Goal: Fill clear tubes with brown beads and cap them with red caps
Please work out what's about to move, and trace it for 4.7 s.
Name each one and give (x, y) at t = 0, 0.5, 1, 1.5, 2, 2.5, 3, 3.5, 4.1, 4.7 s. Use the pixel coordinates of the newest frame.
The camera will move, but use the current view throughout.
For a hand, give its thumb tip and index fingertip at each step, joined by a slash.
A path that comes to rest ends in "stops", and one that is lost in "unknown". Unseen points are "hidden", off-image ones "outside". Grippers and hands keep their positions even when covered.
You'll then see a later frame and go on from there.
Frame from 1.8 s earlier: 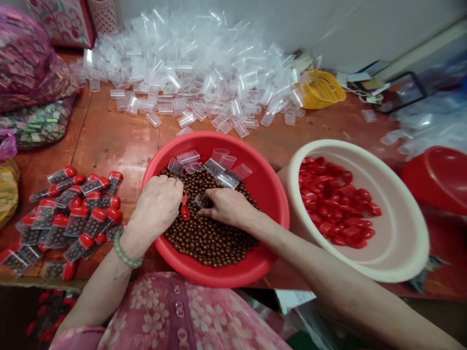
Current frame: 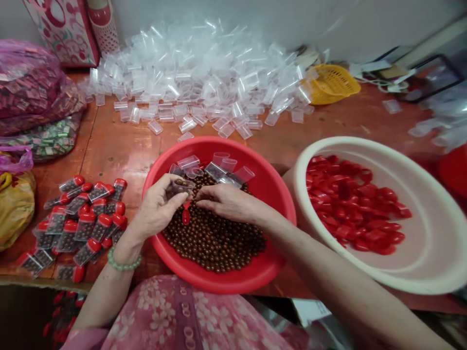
red cap: (185, 217) (197, 196) (209, 175) (216, 178) (195, 170) (181, 181) (196, 178) (190, 180) (175, 178) (171, 182)
left hand: (188, 195)/(188, 186) (192, 197)/(190, 187) (203, 204)/(200, 194) (201, 208)/(202, 184) (192, 204)/(200, 184) (196, 199)/(201, 191) (196, 196)/(197, 190) (195, 196)/(196, 189) (181, 199)/(196, 186) (174, 168)/(192, 189)
right hand: (197, 201)/(197, 204) (191, 203)/(187, 194) (215, 185)/(210, 175) (223, 176)/(218, 175) (207, 173)/(198, 168) (198, 183)/(189, 184) (214, 181)/(203, 179) (210, 183)/(200, 181) (196, 180)/(187, 177) (188, 187)/(184, 187)

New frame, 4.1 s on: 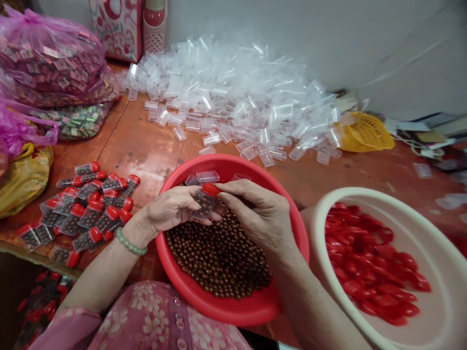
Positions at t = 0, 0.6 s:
clear plastic tube: (205, 202) (196, 205)
left hand: (201, 211)/(219, 201) (198, 176)/(211, 202)
right hand: (220, 195)/(213, 190) (211, 200)/(206, 198)

